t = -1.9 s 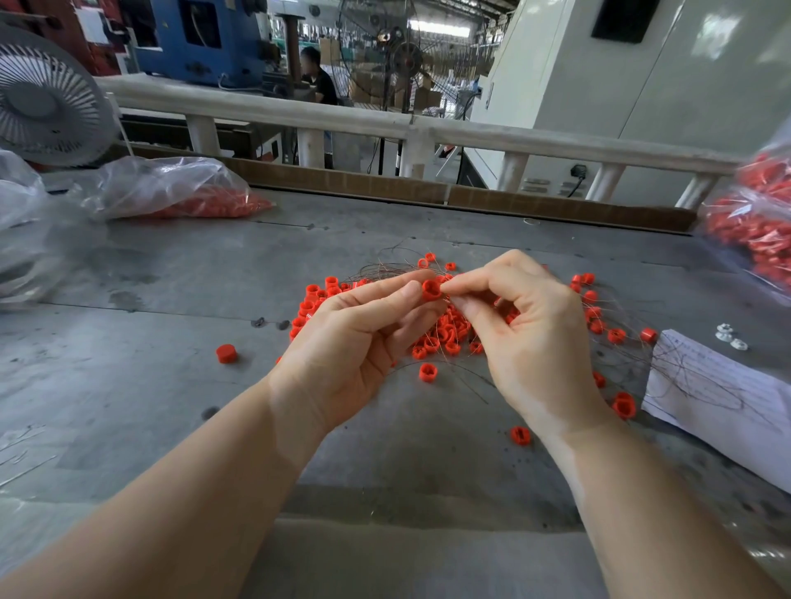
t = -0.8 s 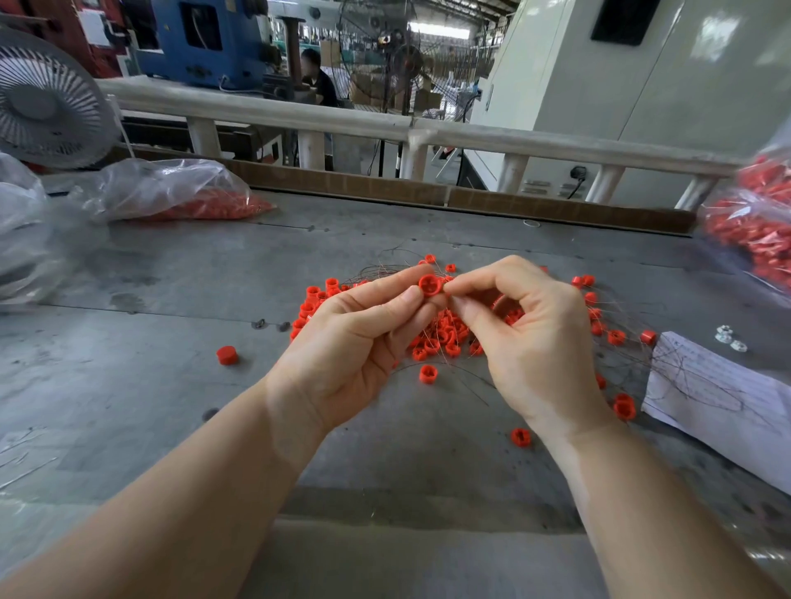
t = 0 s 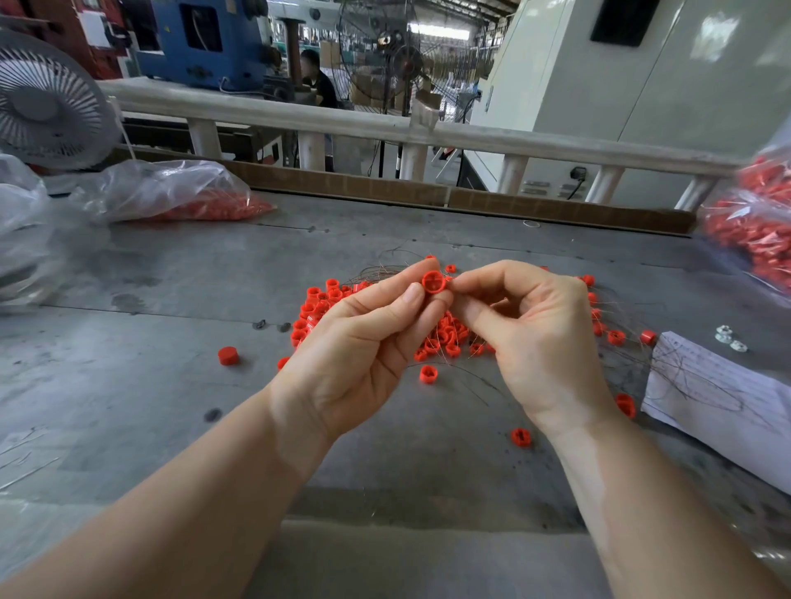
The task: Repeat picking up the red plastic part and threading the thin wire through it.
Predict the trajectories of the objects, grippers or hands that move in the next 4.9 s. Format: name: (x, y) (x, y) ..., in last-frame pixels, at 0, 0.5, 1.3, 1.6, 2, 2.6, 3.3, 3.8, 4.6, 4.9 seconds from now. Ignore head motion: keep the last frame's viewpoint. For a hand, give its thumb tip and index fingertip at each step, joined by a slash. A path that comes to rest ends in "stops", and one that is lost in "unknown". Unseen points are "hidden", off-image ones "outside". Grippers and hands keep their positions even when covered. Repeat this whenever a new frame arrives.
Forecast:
red plastic cap: (433, 283) (434, 285) (428, 283) (422, 281) (411, 285) (419, 285) (431, 290) stops
thin wire: (462, 374) (462, 373) (455, 370) (451, 358) (446, 324) (450, 379) (451, 382) (450, 391) (459, 385) (457, 384)
left hand: (421, 296)/(443, 262) (424, 304)/(441, 267) (418, 297)/(439, 265) (412, 294)/(430, 266) (406, 297)/(420, 272) (413, 298)/(430, 272) (422, 303)/(435, 273) (426, 304)/(441, 278) (432, 303)/(446, 279) (431, 308)/(445, 284)
right hand: (440, 294)/(445, 284) (436, 294)/(439, 286) (423, 308)/(427, 300) (422, 323)/(419, 315) (465, 337)/(453, 332) (442, 307)/(451, 302) (463, 294)/(460, 279) (444, 292)/(444, 288) (445, 297)/(444, 298) (445, 297)/(442, 298)

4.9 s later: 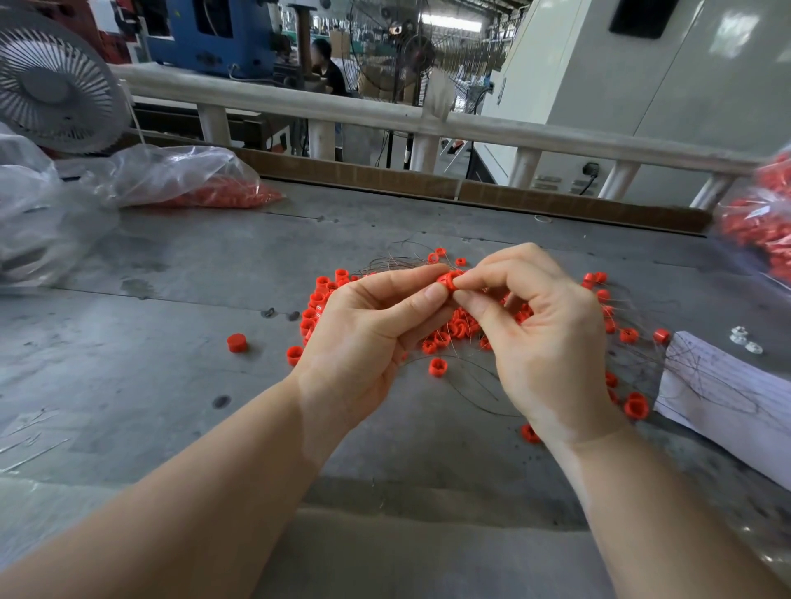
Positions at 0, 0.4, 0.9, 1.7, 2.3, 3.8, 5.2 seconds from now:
thin wire: (467, 373) (469, 373) (468, 369) (464, 370) (459, 375) (452, 388) (460, 298)
left hand: (443, 296)/(458, 272) (442, 296)/(461, 268) (438, 293)/(458, 267) (442, 294)/(462, 268) (436, 290)/(454, 267) (447, 288)/(468, 272) (433, 282)/(456, 267)
right hand: (456, 286)/(454, 287) (458, 284)/(455, 284) (456, 282)/(451, 283) (462, 278)/(460, 281) (459, 279)/(453, 281) (466, 280)/(464, 275) (471, 275)/(464, 267)

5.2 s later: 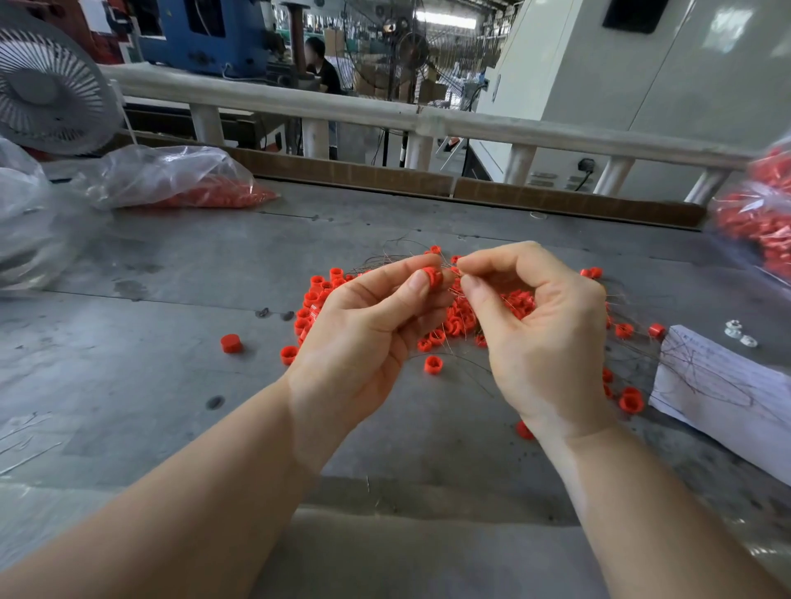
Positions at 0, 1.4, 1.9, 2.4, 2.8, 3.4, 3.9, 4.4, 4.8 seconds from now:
red plastic cap: (430, 278) (431, 282) (432, 285) (443, 282) (450, 282) (454, 282) (453, 282) (453, 285) (461, 291)
thin wire: (455, 296) (450, 339) (447, 341) (455, 351) (500, 377) (504, 388) (496, 370) (493, 384) (505, 387)
left hand: (427, 281)/(450, 265) (430, 284)/(454, 278) (431, 283)/(465, 275) (445, 288)/(460, 275) (454, 296)/(460, 270) (464, 298)/(461, 267) (470, 298)/(470, 266) (469, 304)/(472, 271) (480, 313)/(483, 278)
right hand: (466, 272)/(458, 265) (450, 285)/(438, 273) (446, 287)/(439, 280) (443, 276)/(441, 275) (462, 279)/(451, 280) (468, 276)/(457, 281) (466, 281)/(460, 282) (463, 281)/(446, 303) (465, 285)/(466, 309)

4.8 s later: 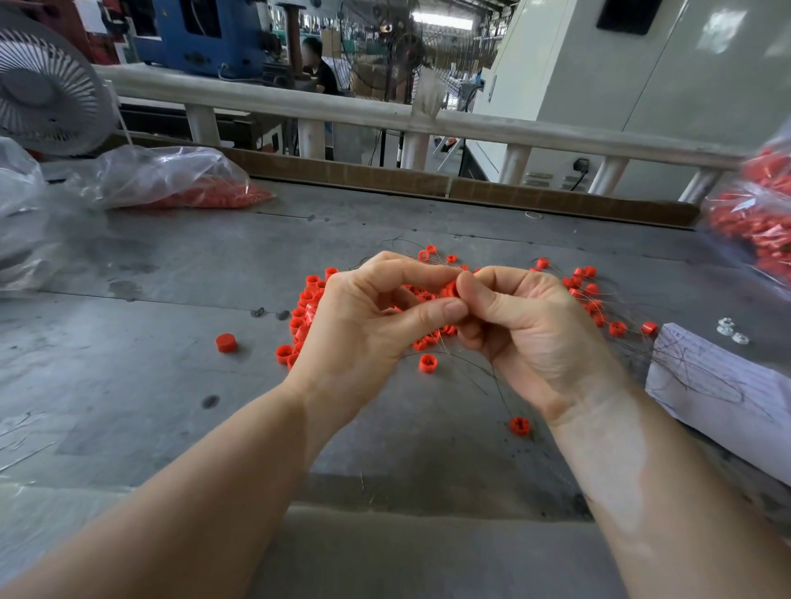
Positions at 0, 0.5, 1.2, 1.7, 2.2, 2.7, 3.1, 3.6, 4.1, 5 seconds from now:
left hand: (472, 311)/(475, 277) (460, 299)/(457, 268) (448, 278)/(456, 274) (439, 262)/(455, 277) (454, 288)/(460, 287) (452, 287)/(462, 283) (452, 292)/(459, 292) (445, 277)/(468, 271) (463, 282)/(467, 277) (456, 291)/(465, 267)
right hand: (457, 283)/(458, 307) (457, 264)/(438, 287) (453, 266)/(437, 288) (457, 264)/(430, 281) (455, 268)/(417, 286) (454, 259)/(416, 282) (452, 268)/(433, 292) (459, 262)/(444, 285) (454, 266)/(451, 296) (459, 260)/(433, 284)

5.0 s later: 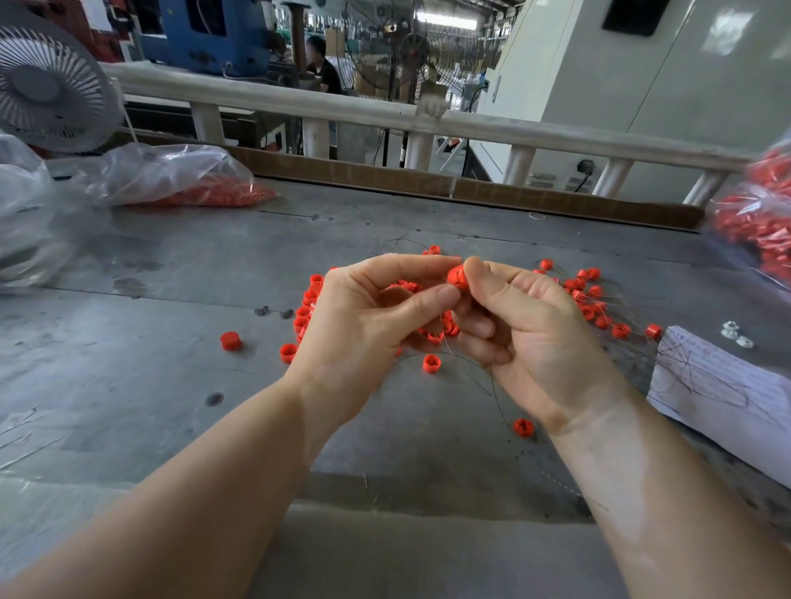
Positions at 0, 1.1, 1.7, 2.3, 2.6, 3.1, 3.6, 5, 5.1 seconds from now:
red plastic cap: (457, 278) (447, 283) (446, 278) (446, 282) (448, 278) (455, 275) (462, 283) (437, 274) (439, 274)
thin wire: (494, 393) (480, 396) (460, 392) (458, 406) (457, 402) (503, 400) (508, 402) (458, 380) (458, 380)
left hand: (461, 295)/(470, 271) (471, 303)/(466, 278) (461, 293)/(463, 261) (462, 301)/(465, 266) (464, 296)/(465, 260) (462, 291)/(465, 260) (460, 292)/(468, 267) (439, 288)/(444, 262) (440, 288)/(446, 261)
right hand: (465, 264)/(438, 287) (457, 271)/(443, 290) (453, 286)/(437, 276) (463, 291)/(448, 283) (463, 286)/(445, 283) (470, 275)/(471, 270) (481, 283)/(482, 282) (443, 279)/(437, 264) (446, 277)/(444, 266)

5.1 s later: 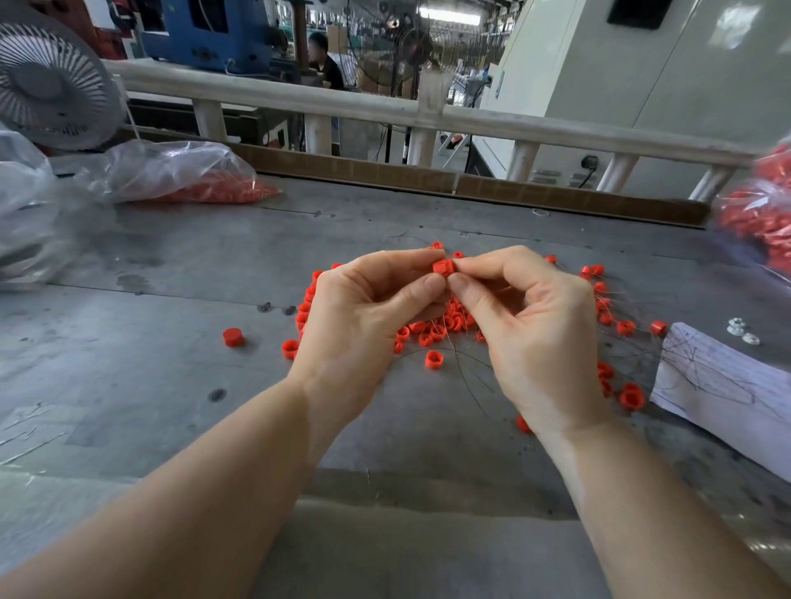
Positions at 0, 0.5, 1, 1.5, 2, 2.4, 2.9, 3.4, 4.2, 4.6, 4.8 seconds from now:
red plastic cap: (444, 268) (448, 264) (449, 265) (442, 269) (455, 276) (452, 272) (456, 277) (446, 274) (447, 277) hidden hidden
thin wire: (462, 374) (461, 376) (459, 378) (459, 377) (460, 358) (474, 375) (481, 376) (465, 354) (470, 357) (487, 363) (489, 364)
left hand: (444, 282)/(450, 256) (449, 285)/(460, 255) (448, 283)/(462, 255) (440, 286)/(455, 266) (442, 281)/(462, 269) (446, 285)/(451, 264) (452, 288)/(452, 278) (443, 290)/(457, 268) (440, 291)/(457, 270) (462, 297)/(474, 283) (469, 307)/(476, 287)
right hand: (450, 271)/(448, 260) (455, 271)/(455, 264) (457, 268)/(456, 269) (463, 264)/(451, 265) (457, 283)/(461, 279) (445, 280)/(446, 266) (449, 285)/(449, 281) (446, 290)/(454, 276) (431, 283)/(441, 284) (451, 282)/(450, 306) (455, 283)/(476, 308)

